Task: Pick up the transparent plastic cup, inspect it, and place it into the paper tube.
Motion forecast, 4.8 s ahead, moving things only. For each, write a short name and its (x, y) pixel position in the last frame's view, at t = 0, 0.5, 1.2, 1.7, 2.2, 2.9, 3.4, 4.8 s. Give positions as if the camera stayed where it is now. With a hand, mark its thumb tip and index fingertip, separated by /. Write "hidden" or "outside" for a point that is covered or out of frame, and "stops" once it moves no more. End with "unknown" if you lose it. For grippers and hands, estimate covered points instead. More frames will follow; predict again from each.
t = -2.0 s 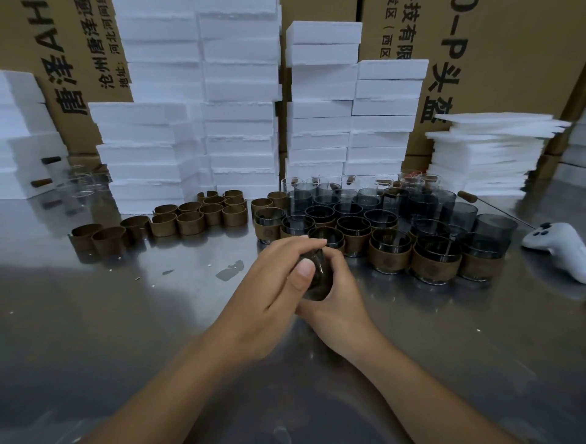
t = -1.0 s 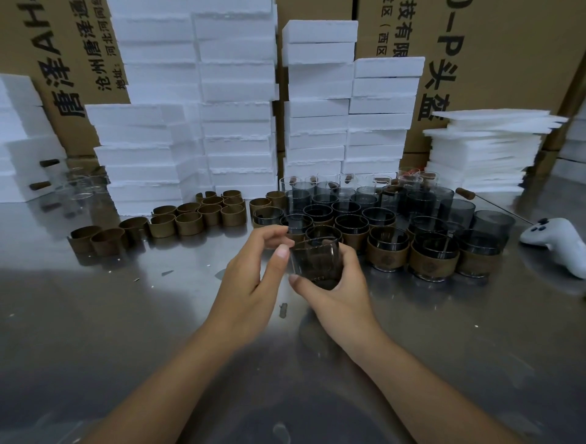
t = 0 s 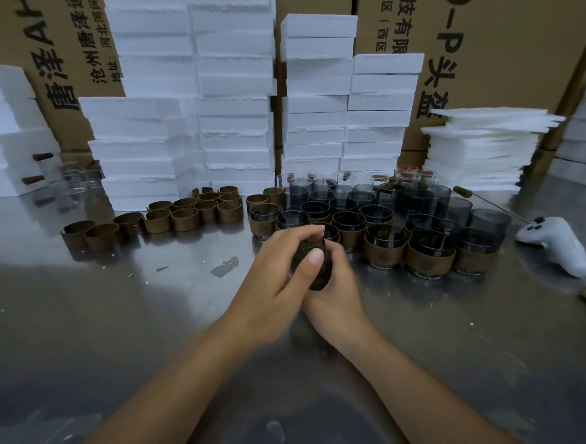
smoky transparent cup: (313, 263) (321, 257) (301, 259) (285, 254) (300, 260) (298, 257) (302, 259) (298, 256)
left hand: (315, 247)/(327, 225) (297, 248)/(309, 234) (310, 267)/(300, 236) (306, 262)/(285, 227) (320, 280)/(301, 232) (311, 274)/(297, 230) (318, 279)/(303, 231) (310, 275)/(296, 228)
right hand: (276, 283)/(301, 241) (289, 269)/(317, 239) (275, 281)/(294, 233) (320, 256)/(316, 251) (320, 249)/(299, 252) (321, 245)/(286, 267) (321, 251)/(308, 252) (318, 246)/(299, 258)

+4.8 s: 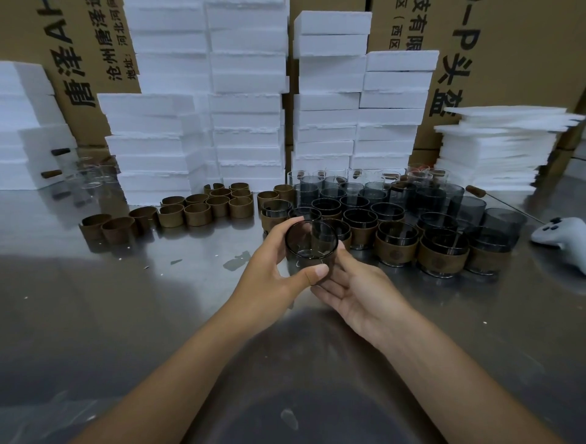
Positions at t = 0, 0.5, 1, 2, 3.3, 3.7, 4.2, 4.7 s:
smoky transparent cup: (311, 251) (305, 253) (306, 257) (307, 245) (315, 241) (317, 241) (313, 243) (315, 235)
left hand: (323, 270)/(310, 223) (318, 251)/(306, 227) (313, 242)/(318, 241) (286, 221)/(324, 231) (297, 233)/(320, 237) (297, 236)/(306, 233) (303, 244)/(313, 240) (298, 234)/(310, 234)
right hand: (331, 241)/(312, 253) (332, 230)/(307, 241) (315, 237)/(297, 242) (326, 230)/(294, 238) (333, 231)/(321, 217) (325, 232)/(308, 233) (327, 237)/(319, 227) (335, 227)/(303, 236)

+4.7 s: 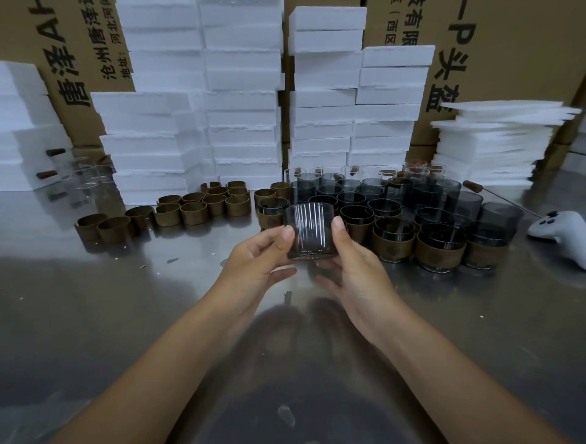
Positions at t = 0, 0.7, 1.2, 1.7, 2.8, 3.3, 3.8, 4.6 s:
smoky transparent cup: (310, 232) (307, 237) (321, 245) (305, 235) (315, 241) (312, 241) (322, 240) (321, 251)
brown paper tube sleeve: (194, 213) (194, 213) (194, 213) (194, 213) (193, 212) (200, 221) (283, 210) (320, 235)
left hand: (293, 230)/(306, 230) (291, 233)/(315, 238) (320, 256)/(315, 237) (300, 238)/(306, 249) (213, 222)/(204, 207) (213, 213)/(196, 222) (291, 215)/(266, 188) (335, 256)/(320, 205)
right hand: (330, 222)/(299, 232) (325, 229)/(311, 225) (338, 222)/(314, 239) (303, 245)/(302, 242) (325, 236)/(310, 242) (328, 238)/(309, 241) (326, 234)/(315, 242) (350, 212)/(305, 223)

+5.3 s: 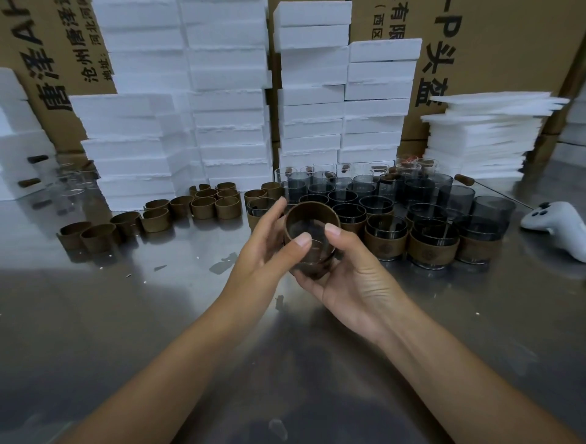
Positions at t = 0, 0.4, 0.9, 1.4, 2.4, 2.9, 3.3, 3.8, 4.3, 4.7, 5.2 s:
smoky transparent cup: (314, 247) (312, 247) (311, 246) (310, 245) (300, 234) (301, 235) (300, 252) (306, 234) (315, 261) (341, 256) (345, 248)
brown paper tube sleeve: (311, 231) (310, 231) (312, 229) (312, 230) (299, 231) (300, 239) (293, 249) (306, 235) (315, 264) (341, 261) (345, 253)
left hand: (308, 241)/(300, 198) (304, 248)/(319, 221) (294, 237)/(305, 215) (290, 229)/(307, 219) (285, 246)/(296, 225) (281, 250)/(290, 225) (300, 269)/(288, 220) (286, 237)/(301, 230) (298, 266)/(296, 234) (289, 257)/(293, 240) (280, 258)/(288, 243)
right hand: (318, 228)/(302, 219) (315, 234)/(299, 219) (321, 229)/(307, 224) (328, 225)/(308, 225) (329, 225)/(304, 230) (327, 226)/(312, 229) (335, 222)/(287, 245) (315, 234)/(318, 203) (293, 254)/(325, 228) (316, 259)/(350, 225) (333, 248)/(363, 217)

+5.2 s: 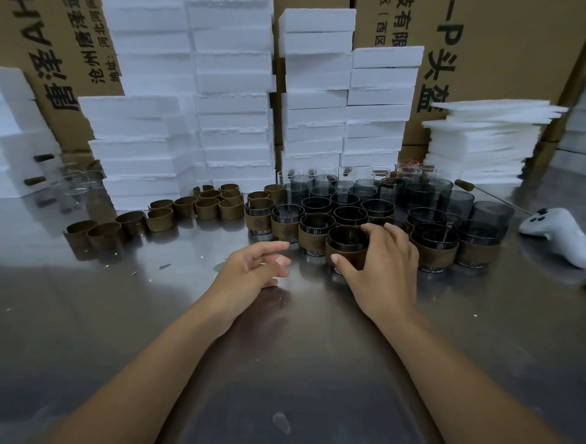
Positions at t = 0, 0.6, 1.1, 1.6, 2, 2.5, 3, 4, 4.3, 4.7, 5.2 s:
smoky transparent cup: (366, 190) (366, 190) (366, 190) (368, 188) (367, 184) (314, 178) (300, 247) (316, 245) (312, 245) (301, 255) (308, 259)
left hand: (283, 259)/(291, 244) (287, 264)/(295, 249) (271, 254)/(282, 246) (275, 255)/(285, 246) (275, 255)/(284, 246) (262, 238)/(271, 233) (279, 232)/(292, 234) (297, 246)/(302, 215) (286, 238)/(296, 210) (284, 236)/(297, 213) (301, 243)/(320, 224)
right hand: (335, 250)/(364, 220) (339, 248)/(356, 207) (337, 203)/(332, 191) (365, 196)/(369, 205) (361, 177)/(368, 180) (319, 181)/(322, 178) (289, 250)/(315, 208) (296, 245)/(331, 210) (287, 251)/(322, 209) (270, 273)/(288, 231) (277, 266)/(293, 232)

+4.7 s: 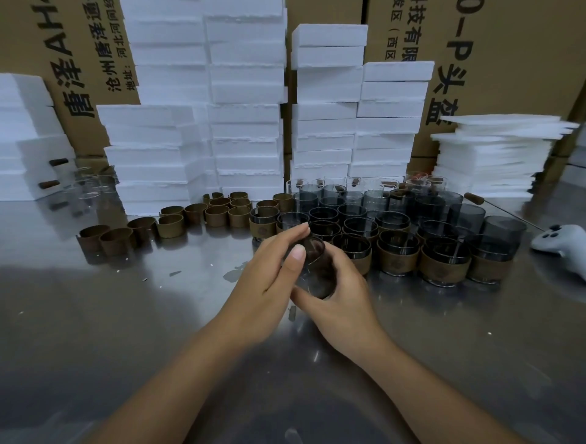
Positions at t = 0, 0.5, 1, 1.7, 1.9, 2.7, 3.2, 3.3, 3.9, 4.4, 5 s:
smoky transparent cup: (314, 266) (321, 271) (330, 261) (315, 271) (320, 271) (321, 263) (292, 255) (286, 251) (312, 263) (309, 254) (307, 257)
left hand: (298, 248)/(311, 224) (316, 255)/(333, 237) (297, 248)/(317, 238) (301, 242)/(317, 229) (310, 249)/(334, 236) (310, 249)/(303, 225) (302, 257)/(294, 235) (297, 254)/(289, 232) (330, 277)/(315, 246) (318, 270)/(311, 236) (320, 275)/(311, 237)
right hand: (282, 284)/(301, 242) (289, 277)/(305, 243) (303, 264)/(329, 239) (281, 286)/(297, 245) (285, 283)/(300, 249) (291, 269)/(314, 245) (283, 294)/(307, 237) (307, 285)/(311, 243) (334, 253)/(315, 255) (334, 240)/(289, 255) (329, 252)/(314, 259)

